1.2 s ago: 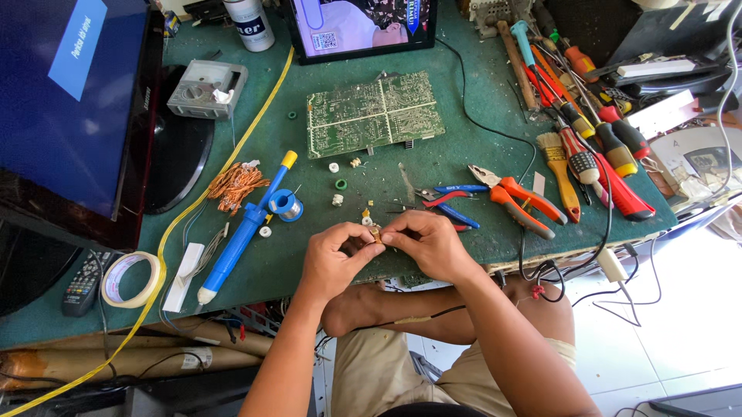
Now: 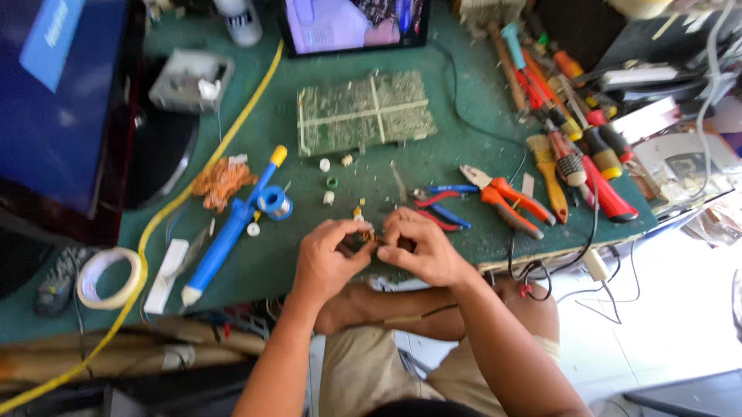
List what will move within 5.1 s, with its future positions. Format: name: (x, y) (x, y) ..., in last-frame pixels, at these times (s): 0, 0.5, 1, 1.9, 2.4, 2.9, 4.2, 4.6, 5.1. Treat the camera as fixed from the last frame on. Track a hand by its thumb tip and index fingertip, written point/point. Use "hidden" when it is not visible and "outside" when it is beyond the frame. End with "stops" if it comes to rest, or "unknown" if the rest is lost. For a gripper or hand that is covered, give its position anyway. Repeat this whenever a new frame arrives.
small copper wire coil: (366, 236) (357, 231) (352, 225) (367, 230) (369, 240) (367, 236) stops
left hand: (376, 242)/(366, 225) (365, 235)/(358, 221) (359, 235)/(351, 218) (370, 239)/(367, 221) (374, 246)/(370, 235) (372, 244)/(370, 229) (367, 239)/(365, 224) (363, 237)/(364, 224) (359, 237)/(360, 225)
right hand: (379, 253)/(390, 253) (382, 241)/(392, 219) (385, 231)/(397, 231) (372, 229)/(374, 228) (376, 234)/(376, 237) (380, 232)/(381, 224) (381, 237)/(381, 222) (372, 245)/(372, 243) (364, 248)/(375, 248)

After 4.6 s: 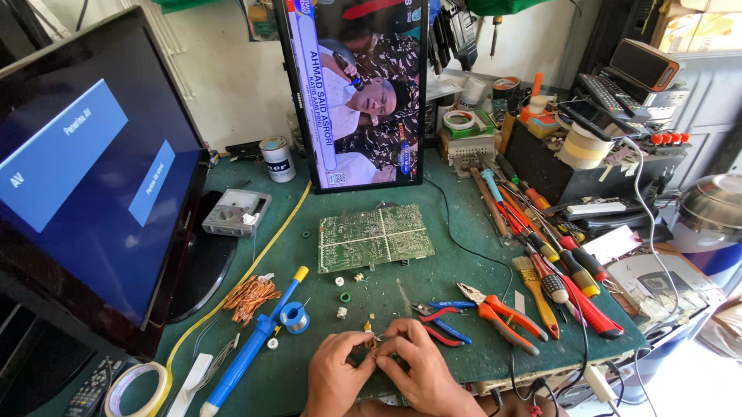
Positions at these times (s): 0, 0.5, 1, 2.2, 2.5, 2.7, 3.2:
left hand: (372, 349)/(373, 336) (369, 349)/(369, 337) (372, 349)/(368, 338) (378, 358)/(381, 350) (379, 361)/(382, 353) (379, 360)/(382, 353) (375, 355)/(376, 349)
right hand: (381, 356)/(381, 354) (373, 359)/(383, 359) (376, 360)/(381, 359) (432, 330)/(423, 327) (436, 331)/(429, 324) (434, 325)/(426, 316) (443, 317)/(441, 314)

